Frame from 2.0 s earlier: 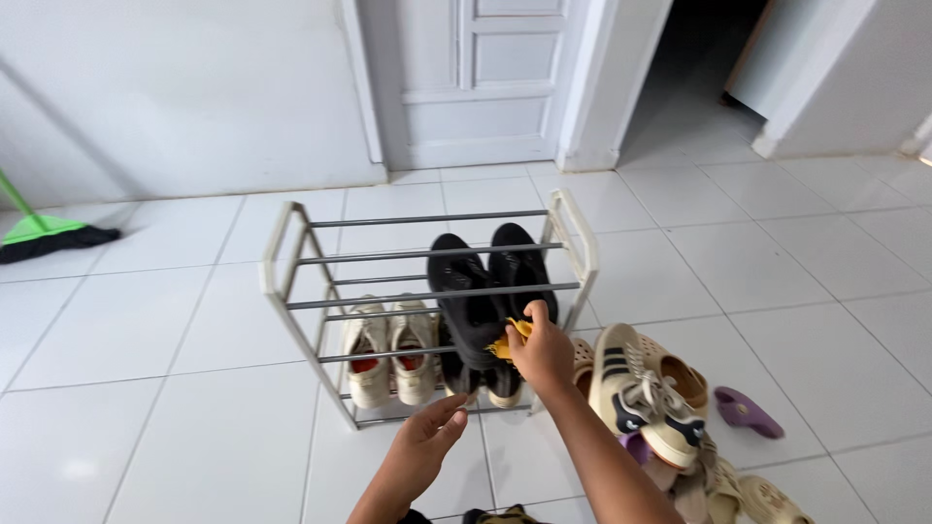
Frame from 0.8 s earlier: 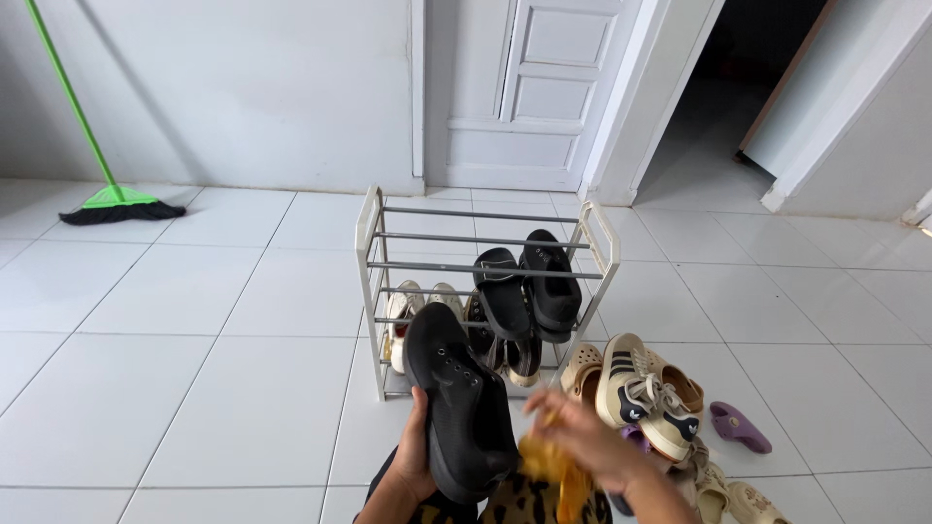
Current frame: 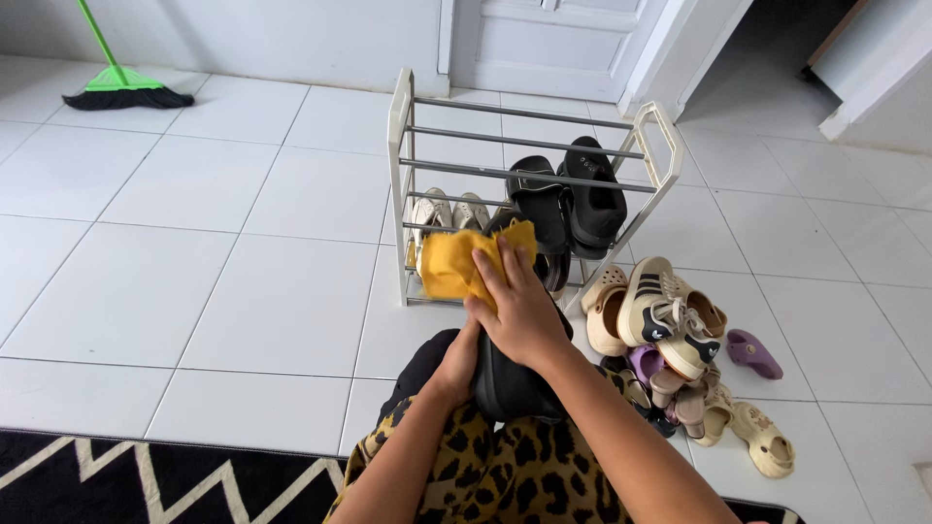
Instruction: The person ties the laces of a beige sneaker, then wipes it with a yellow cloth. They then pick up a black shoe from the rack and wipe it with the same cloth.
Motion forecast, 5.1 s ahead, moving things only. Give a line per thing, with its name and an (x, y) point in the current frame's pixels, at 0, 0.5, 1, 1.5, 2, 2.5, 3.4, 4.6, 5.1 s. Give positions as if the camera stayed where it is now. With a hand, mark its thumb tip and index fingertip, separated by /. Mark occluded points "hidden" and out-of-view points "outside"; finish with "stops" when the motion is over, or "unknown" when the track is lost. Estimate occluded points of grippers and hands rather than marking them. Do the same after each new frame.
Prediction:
black shoe: (513, 342) (526, 297) (520, 355) (522, 347) (468, 307) (452, 289) (515, 312) (554, 350) (548, 302)
yellow cloth: (469, 262) (481, 293) (527, 230) (510, 220) (518, 303) (499, 345) (495, 273) (555, 248) (515, 309)
left hand: (473, 310)/(501, 313) (487, 325)/(506, 309) (484, 314)/(519, 327) (481, 316)/(518, 337) (419, 295)/(480, 287) (411, 298)/(450, 291) (472, 315)/(501, 309) (525, 317)/(542, 324) (509, 304)/(524, 302)
right hand: (464, 299)/(478, 247) (468, 348)/(479, 296) (498, 250)/(539, 211) (508, 226)/(534, 204) (535, 334)/(497, 333) (475, 381)/(522, 339) (468, 305)/(491, 261) (569, 206)/(575, 200) (491, 282)/(522, 227)

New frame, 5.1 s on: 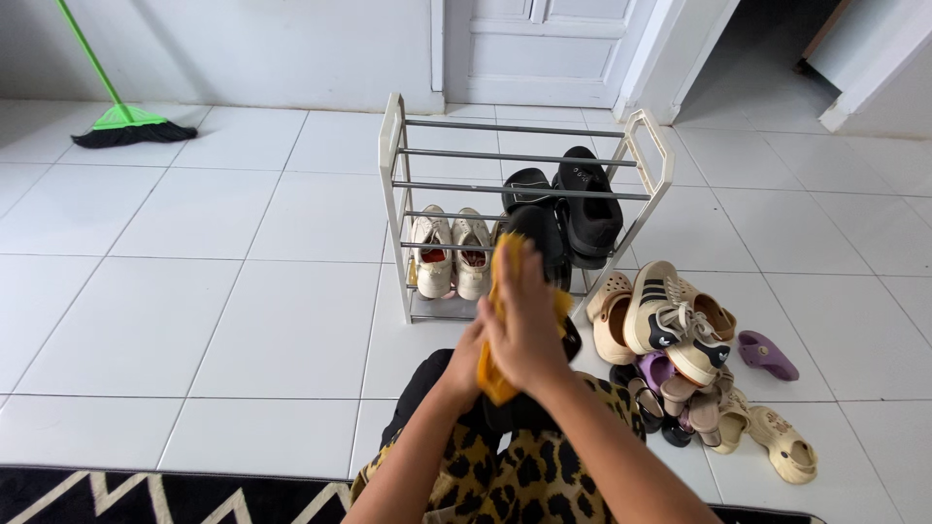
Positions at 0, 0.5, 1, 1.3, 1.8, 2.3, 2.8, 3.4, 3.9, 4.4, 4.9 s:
black shoe: (542, 313) (527, 362) (487, 313) (541, 357) (479, 322) (498, 253) (586, 363) (604, 374) (561, 367) (529, 405) (599, 381)
yellow cloth: (505, 323) (556, 258) (551, 340) (589, 271) (552, 338) (532, 300) (640, 238) (649, 292) (606, 288) (581, 306) (606, 296)
left hand: (503, 318)/(519, 314) (474, 325)/(533, 339) (436, 296)/(503, 287) (495, 320)/(555, 335) (431, 316)/(474, 308) (505, 299)/(469, 275) (555, 347)/(543, 327) (594, 348)/(578, 316) (555, 325)/(563, 309) (525, 329)/(557, 329) (571, 378)/(572, 349)
right hand: (481, 298)/(508, 242) (558, 228)/(540, 212) (550, 358)/(549, 321) (581, 267)/(589, 234) (565, 358)/(568, 329) (520, 356)/(530, 297) (708, 202)/(698, 177) (626, 287)/(641, 221) (569, 352)/(559, 292) (541, 372)/(535, 309) (591, 262)/(606, 219)

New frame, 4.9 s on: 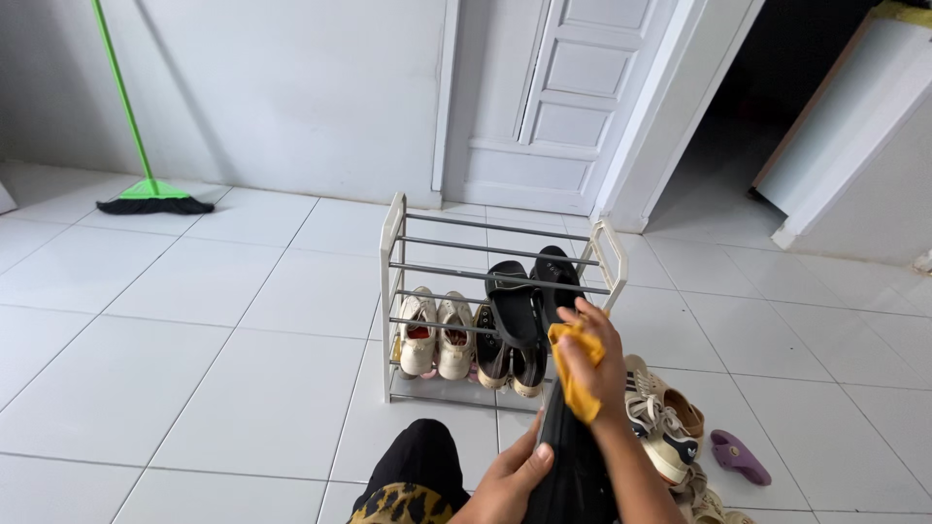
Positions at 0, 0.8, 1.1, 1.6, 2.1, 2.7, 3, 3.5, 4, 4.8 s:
black shoe: (571, 451) (572, 409) (542, 357) (530, 356) (564, 455) (499, 366) (546, 393) (475, 341) (511, 382) (519, 423)
yellow cloth: (577, 368) (612, 359) (564, 336) (549, 371) (599, 333) (566, 360) (584, 351) (571, 445) (544, 423) (634, 351)
left hand: (544, 445)/(548, 420) (578, 431)/(553, 366) (557, 380)/(525, 334) (541, 382)/(515, 339) (555, 406)/(555, 390) (448, 349)/(502, 342) (498, 356)/(552, 376) (425, 334)/(465, 331) (470, 362)/(504, 375) (475, 388)/(521, 404)
right hand: (563, 337)/(578, 301) (617, 327)/(627, 291) (553, 353)/(578, 301) (524, 390)/(551, 337) (589, 301)/(581, 315) (539, 425)/(544, 415) (575, 373)/(550, 363) (622, 447)/(583, 426) (564, 397)/(560, 402) (636, 309)/(640, 315)

